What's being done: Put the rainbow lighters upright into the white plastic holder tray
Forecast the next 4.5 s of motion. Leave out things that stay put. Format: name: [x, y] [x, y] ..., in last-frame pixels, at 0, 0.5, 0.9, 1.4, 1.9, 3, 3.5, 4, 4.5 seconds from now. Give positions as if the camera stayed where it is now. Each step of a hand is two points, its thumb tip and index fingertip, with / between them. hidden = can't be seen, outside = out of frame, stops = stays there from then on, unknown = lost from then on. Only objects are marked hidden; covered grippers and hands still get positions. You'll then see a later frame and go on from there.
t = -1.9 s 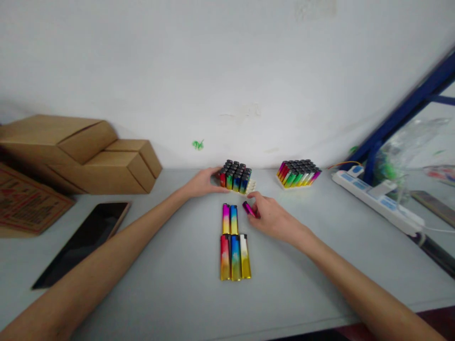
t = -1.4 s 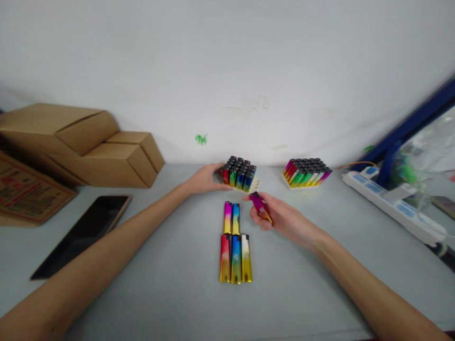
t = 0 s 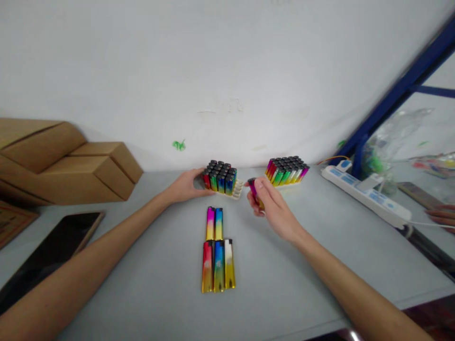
magenta and gold lighter: [256, 194] [240, 171] [235, 174] stops
white and gold lighter: [229, 263] [229, 263] [229, 263] [229, 263] [239, 260] [252, 199] [257, 201] [256, 202] [258, 178]
right hand: [253, 182]/[247, 194] [237, 166]/[236, 168] [235, 172]/[232, 169] [244, 187]/[240, 177] [239, 254]/[235, 235] [239, 199]/[245, 205] [243, 200]/[257, 211] [243, 202]/[255, 212] [252, 176]/[246, 178]

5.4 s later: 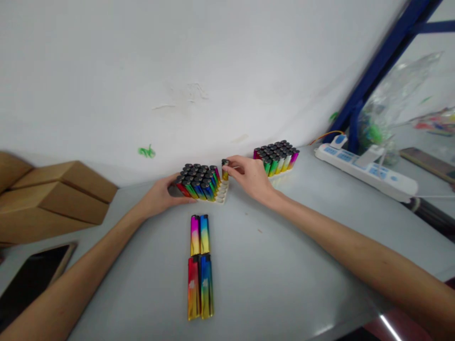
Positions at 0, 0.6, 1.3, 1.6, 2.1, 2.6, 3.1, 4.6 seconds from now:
blue and yellow lighter: [205, 234] [205, 234] [205, 234] [205, 234] [210, 234] [221, 215] [233, 211] [223, 181]
right hand: [223, 168]/[221, 164] [225, 176]/[222, 170] [229, 191]/[230, 185] [209, 232]/[215, 229] [209, 228]/[212, 217] [219, 221]/[216, 218] [224, 197]/[238, 219] [222, 180]/[223, 175]

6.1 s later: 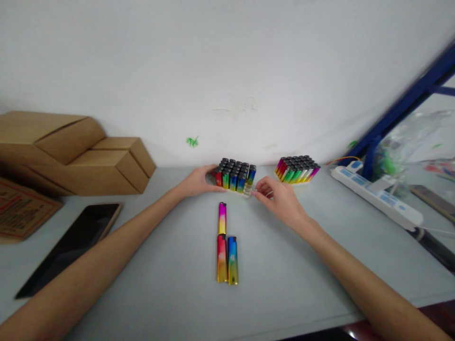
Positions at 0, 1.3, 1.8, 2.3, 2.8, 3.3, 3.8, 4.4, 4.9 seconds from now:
blue and gold lighter: [232, 260] [267, 198] [268, 201] [271, 184] [255, 178] [251, 180] stops
red and gold lighter: [222, 259] [222, 259] [222, 259] [222, 259] [222, 259] [222, 259] [222, 259] [232, 254] [261, 189]
right hand: [252, 194]/[256, 194] [263, 185]/[269, 208] [263, 190]/[269, 208] [267, 180]/[261, 182] [254, 178]/[257, 172] [250, 181]/[254, 177] [250, 191]/[260, 189] [232, 257]/[235, 259] [257, 191]/[254, 196]

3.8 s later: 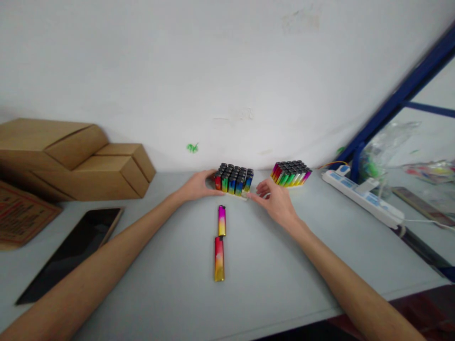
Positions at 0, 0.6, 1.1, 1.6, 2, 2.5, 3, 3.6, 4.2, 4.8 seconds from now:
red and gold lighter: [219, 259] [232, 253] [258, 190] [272, 196] [274, 195] [272, 190] [258, 184] [248, 185] stops
right hand: [247, 194]/[256, 191] [232, 257]/[235, 258] [254, 192]/[251, 197] [266, 182]/[271, 208] [270, 184]/[275, 203] [279, 171]/[264, 198] [254, 181]/[250, 179] [248, 185]/[248, 180] [248, 185]/[249, 179] [246, 187]/[251, 185]

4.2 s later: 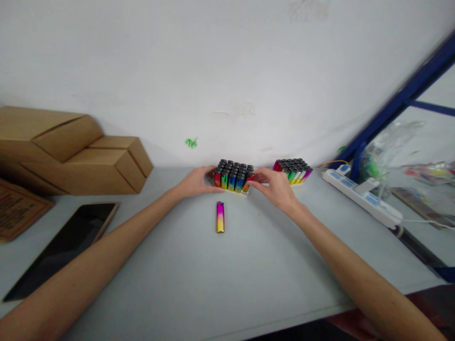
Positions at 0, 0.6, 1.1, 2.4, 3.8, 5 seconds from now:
magenta and yellow lighter: [220, 217] [220, 217] [220, 217] [234, 210] [232, 220] [251, 208]
small black lighter button: hidden hidden hidden [211, 201] [215, 204] [235, 207]
left hand: [224, 192]/[222, 171] [225, 192]/[222, 172] [224, 192]/[222, 171] [224, 193]/[222, 172] [217, 208]/[216, 200] [235, 210]/[236, 206]
right hand: [248, 183]/[249, 177] [245, 185]/[251, 184] [244, 187]/[250, 188] [229, 216]/[231, 218] [230, 225]/[227, 218] [254, 212]/[238, 206]

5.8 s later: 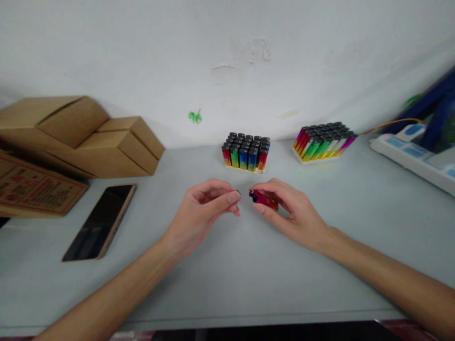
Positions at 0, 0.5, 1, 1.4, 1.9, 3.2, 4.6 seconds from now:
small black lighter button: [238, 193] [242, 195] [248, 202] [251, 204] [251, 203] hidden hidden
small black lighter hood: [210, 188] [210, 188] [210, 188] [210, 188] [210, 188] hidden [239, 205]
left hand: [241, 196]/[235, 195] [245, 201]/[246, 194] [249, 207]/[254, 197] [252, 209]/[256, 198] [251, 208]/[257, 199] [242, 193]/[245, 174] [252, 211]/[238, 205]
right hand: [257, 208]/[250, 195] [257, 206]/[256, 196] [252, 212]/[252, 205] [253, 213]/[252, 205] [253, 214]/[252, 205] [249, 206]/[247, 205] [264, 199]/[255, 190]

